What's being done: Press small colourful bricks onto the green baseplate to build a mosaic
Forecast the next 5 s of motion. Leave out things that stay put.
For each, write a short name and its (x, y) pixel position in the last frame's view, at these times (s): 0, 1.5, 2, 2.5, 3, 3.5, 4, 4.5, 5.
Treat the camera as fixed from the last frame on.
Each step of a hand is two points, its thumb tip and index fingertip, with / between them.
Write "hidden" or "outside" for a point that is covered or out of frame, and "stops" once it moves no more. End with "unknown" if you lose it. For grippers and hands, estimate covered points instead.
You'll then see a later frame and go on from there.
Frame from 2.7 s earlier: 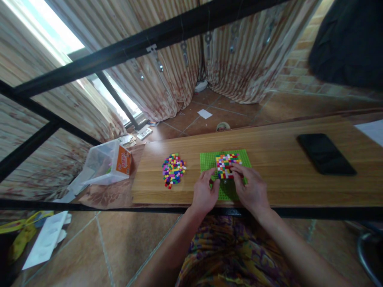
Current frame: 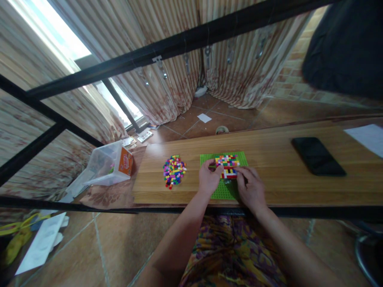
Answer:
small yellow brick: hidden hidden hidden hidden hidden (206, 176) (223, 182) (227, 175) (224, 180)
left hand: (222, 166)/(218, 161) (220, 179)/(218, 168) (215, 184)/(216, 174) (176, 176)/(177, 170) (174, 172)/(177, 170) (206, 176)/(208, 177) (224, 183)/(223, 184) (217, 182)/(216, 180) (224, 181)/(226, 183)
right hand: (239, 173)/(233, 169) (240, 171)/(235, 168) (241, 175)/(235, 172) (242, 178)/(237, 175) (242, 180)/(238, 177) (243, 177)/(238, 174) (227, 189)/(226, 186) (235, 178)/(232, 178) (228, 189)/(225, 188)

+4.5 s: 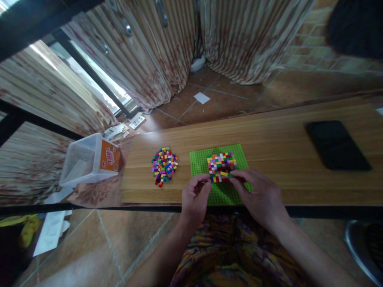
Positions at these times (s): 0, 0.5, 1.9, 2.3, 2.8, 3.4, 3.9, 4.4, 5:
small yellow brick: (224, 174) (219, 182) hidden hidden hidden hidden hidden hidden hidden
left hand: (211, 183)/(210, 179) (219, 184)/(221, 184) (214, 167)/(207, 155) (221, 165)/(209, 152) (219, 164)/(211, 153) (219, 165)/(212, 153) (200, 169)/(196, 163) (162, 178)/(165, 174) (174, 170)/(178, 167)
right hand: (232, 178)/(230, 177) (224, 193)/(221, 191) (226, 168)/(226, 169) (232, 167)/(232, 166) (231, 166)/(232, 167) (229, 165)/(232, 166) (251, 166)/(251, 165) (248, 169)/(247, 170) (246, 170)/(245, 169)

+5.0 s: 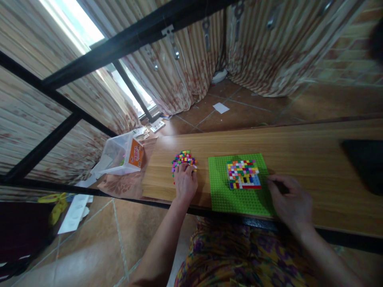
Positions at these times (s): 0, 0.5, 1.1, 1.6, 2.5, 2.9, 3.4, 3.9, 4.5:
left hand: (193, 172)/(196, 170) (227, 182)/(235, 180) (240, 179)/(243, 178) (242, 177)/(245, 178) (239, 180)/(243, 172) (239, 179)/(245, 168) (238, 179)/(244, 167) (240, 179)/(243, 180) (239, 178)/(243, 179)

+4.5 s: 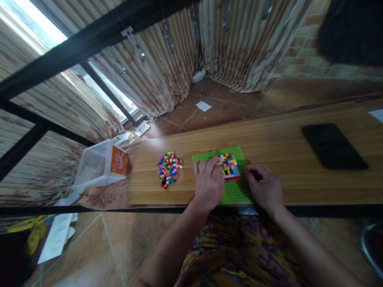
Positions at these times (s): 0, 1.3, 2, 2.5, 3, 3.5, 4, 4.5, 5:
small white brick: (181, 167) (181, 167) (181, 167) (194, 167) (213, 168) hidden hidden hidden hidden
left hand: (220, 172)/(224, 172) (220, 169)/(209, 161) (199, 173)/(196, 165) (178, 167)/(184, 167) (212, 171)/(213, 171) (224, 172)/(230, 172) (225, 171)/(224, 174) (223, 170)/(224, 169) (224, 171)/(224, 168)

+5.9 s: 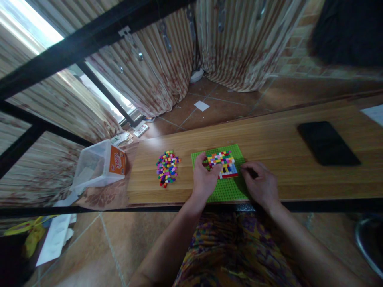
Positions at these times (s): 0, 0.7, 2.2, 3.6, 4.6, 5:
left hand: (220, 164)/(206, 154) (204, 168)/(198, 162) (157, 176)/(160, 170) (161, 167)/(163, 154) (171, 154)/(175, 153) (171, 160)/(173, 161)

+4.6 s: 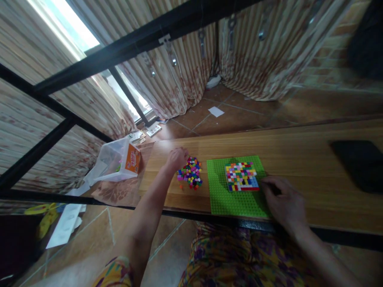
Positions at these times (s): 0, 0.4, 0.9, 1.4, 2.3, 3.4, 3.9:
small dark red brick: hidden hidden (244, 188) (248, 195) hidden hidden hidden
left hand: (186, 158)/(189, 157) (186, 164)/(188, 164) (243, 199)/(244, 198) (254, 203)/(248, 196) (228, 178)/(225, 170) (240, 178)/(233, 161) (238, 183)/(224, 164)
right hand: (264, 183)/(261, 183) (264, 183)/(260, 183) (255, 200)/(249, 192) (252, 202)/(249, 205) (247, 178)/(245, 176) (248, 175)/(249, 177) (259, 175)/(258, 172)

